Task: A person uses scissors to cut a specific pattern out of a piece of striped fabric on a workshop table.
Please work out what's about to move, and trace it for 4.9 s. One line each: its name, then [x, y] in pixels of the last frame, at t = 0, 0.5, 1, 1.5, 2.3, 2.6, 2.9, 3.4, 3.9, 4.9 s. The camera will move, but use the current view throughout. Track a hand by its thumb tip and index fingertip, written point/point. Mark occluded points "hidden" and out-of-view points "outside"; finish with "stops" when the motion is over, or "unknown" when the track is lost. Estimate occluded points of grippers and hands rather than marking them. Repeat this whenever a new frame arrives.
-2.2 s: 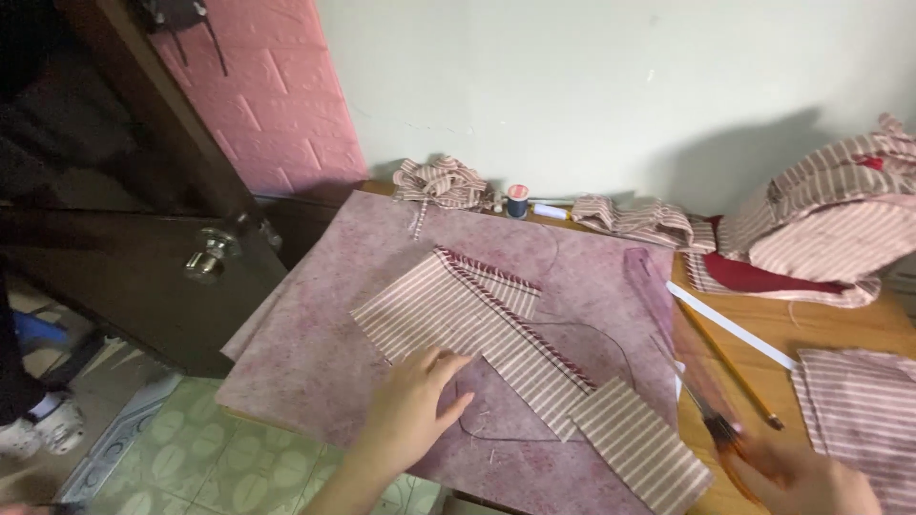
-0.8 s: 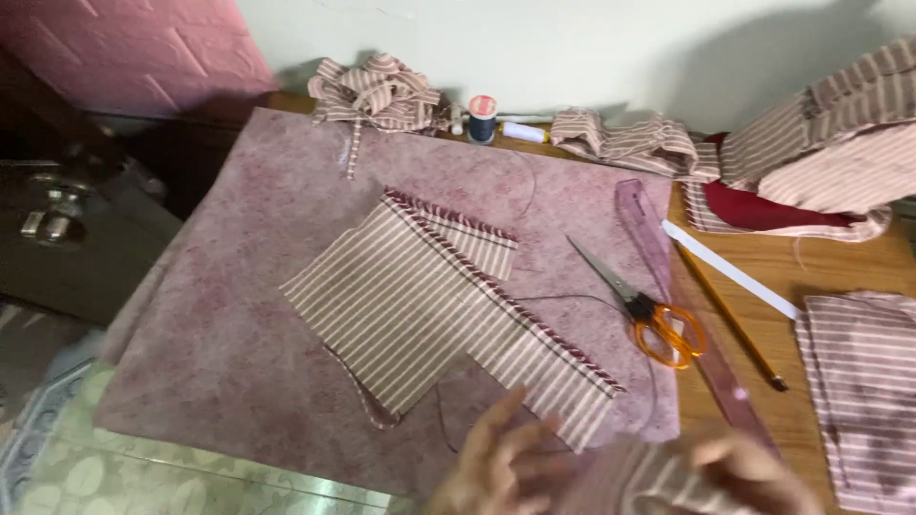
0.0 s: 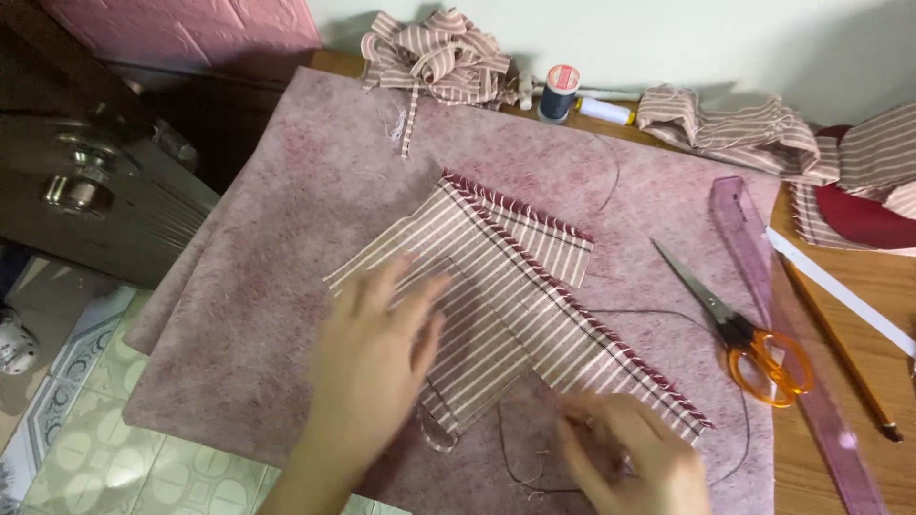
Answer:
small striped fabric rectangle: [452, 351] [452, 329] [455, 338] [458, 345] [450, 347] [452, 345] [453, 346] [454, 346] [453, 345] [461, 350]
left hand: [440, 327]/[450, 280] [477, 403]/[488, 361] [427, 349]/[410, 310] [424, 325]/[405, 304] [413, 340]/[408, 300] [416, 335]/[411, 298] [417, 337]/[414, 299] [418, 334]/[410, 297] [416, 333]/[409, 299] [454, 359]/[460, 299]
right hand: [558, 431]/[555, 404] [577, 406]/[570, 379] [570, 411]/[562, 381] [511, 371]/[528, 362] [525, 366]/[526, 339] [526, 371]/[529, 335] [527, 371]/[528, 335] [530, 373]/[529, 336] [529, 374]/[529, 337] [522, 378]/[523, 334]

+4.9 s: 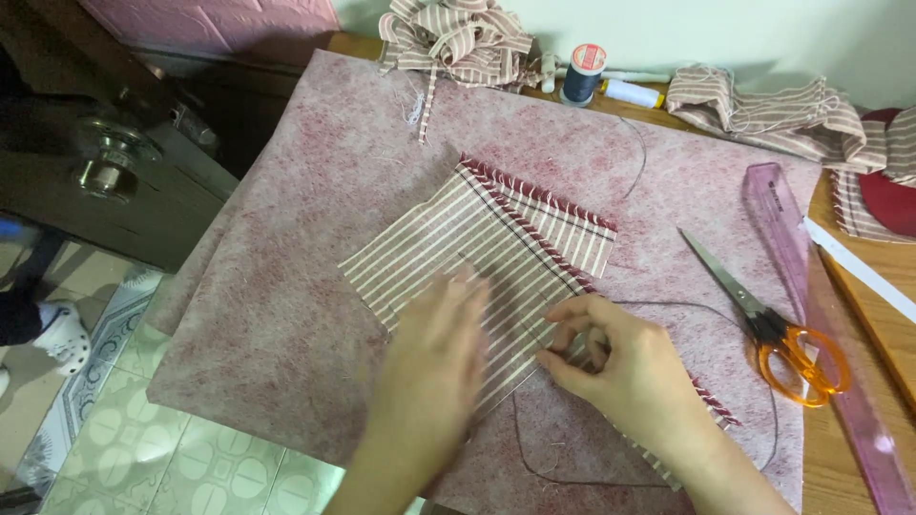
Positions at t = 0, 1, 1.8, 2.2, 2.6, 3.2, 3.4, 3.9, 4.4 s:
left hand: [472, 345]/[480, 284] [525, 353]/[505, 286] [496, 356]/[518, 320] [441, 311]/[435, 279] [439, 308]/[427, 277] [425, 306]/[418, 292] stops
right hand: [542, 365]/[544, 321] [548, 366]/[559, 345] [765, 404]/[767, 391] [604, 397]/[599, 376] [554, 364]/[559, 347] [552, 364]/[554, 350] [551, 365]/[553, 351] [551, 360]/[550, 349] [559, 351]/[561, 342]

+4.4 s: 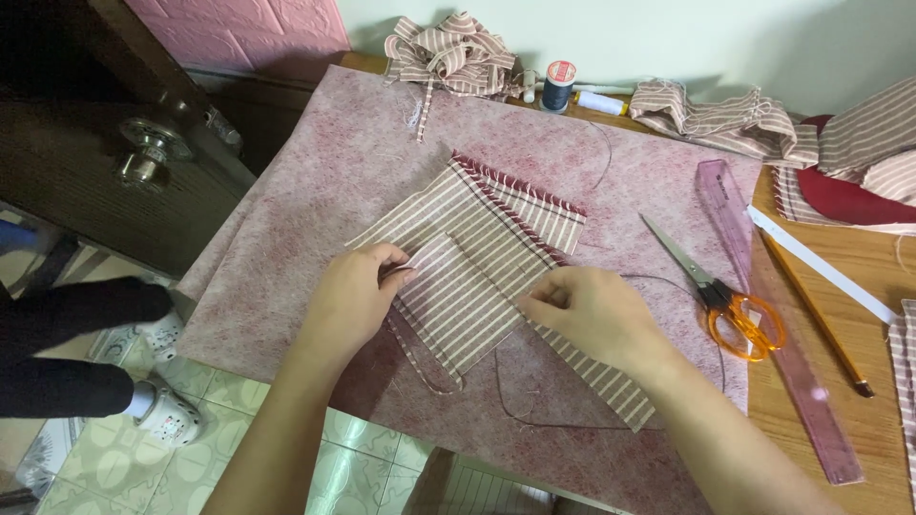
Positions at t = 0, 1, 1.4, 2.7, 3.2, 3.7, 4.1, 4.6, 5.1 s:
orange-handled scissors: [714, 293] [714, 293] [714, 293] [714, 293] [714, 293] [711, 295] [718, 297] [646, 410] [618, 412]
left hand: [409, 279]/[406, 266] [412, 277]/[405, 266] [472, 313]/[455, 261] [526, 328]/[494, 262] [511, 343]/[496, 324] [507, 329]/[500, 327] [511, 325]/[506, 324] [509, 315]/[504, 316] [518, 316]/[507, 307]

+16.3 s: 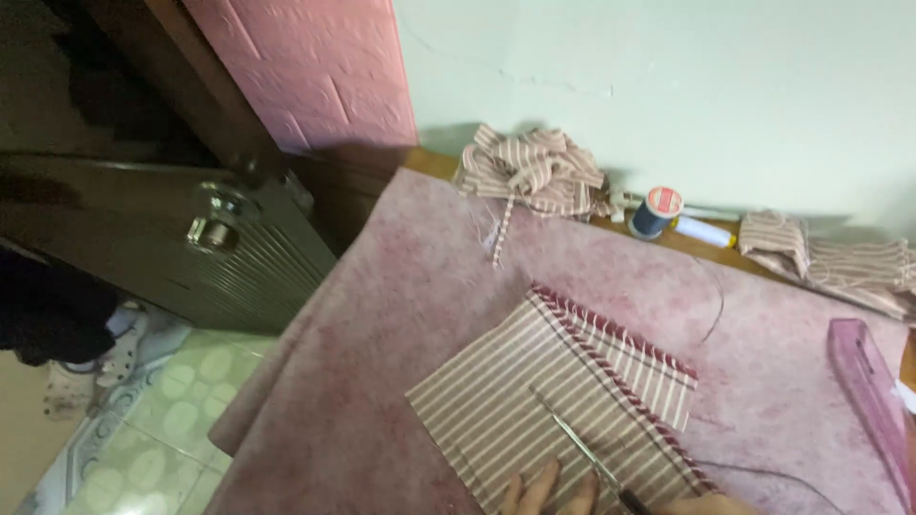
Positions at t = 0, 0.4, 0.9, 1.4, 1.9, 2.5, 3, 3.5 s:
orange-handled scissors: hidden [627, 482] [637, 490] [645, 491] [624, 493] [631, 485] [627, 478] [615, 473]

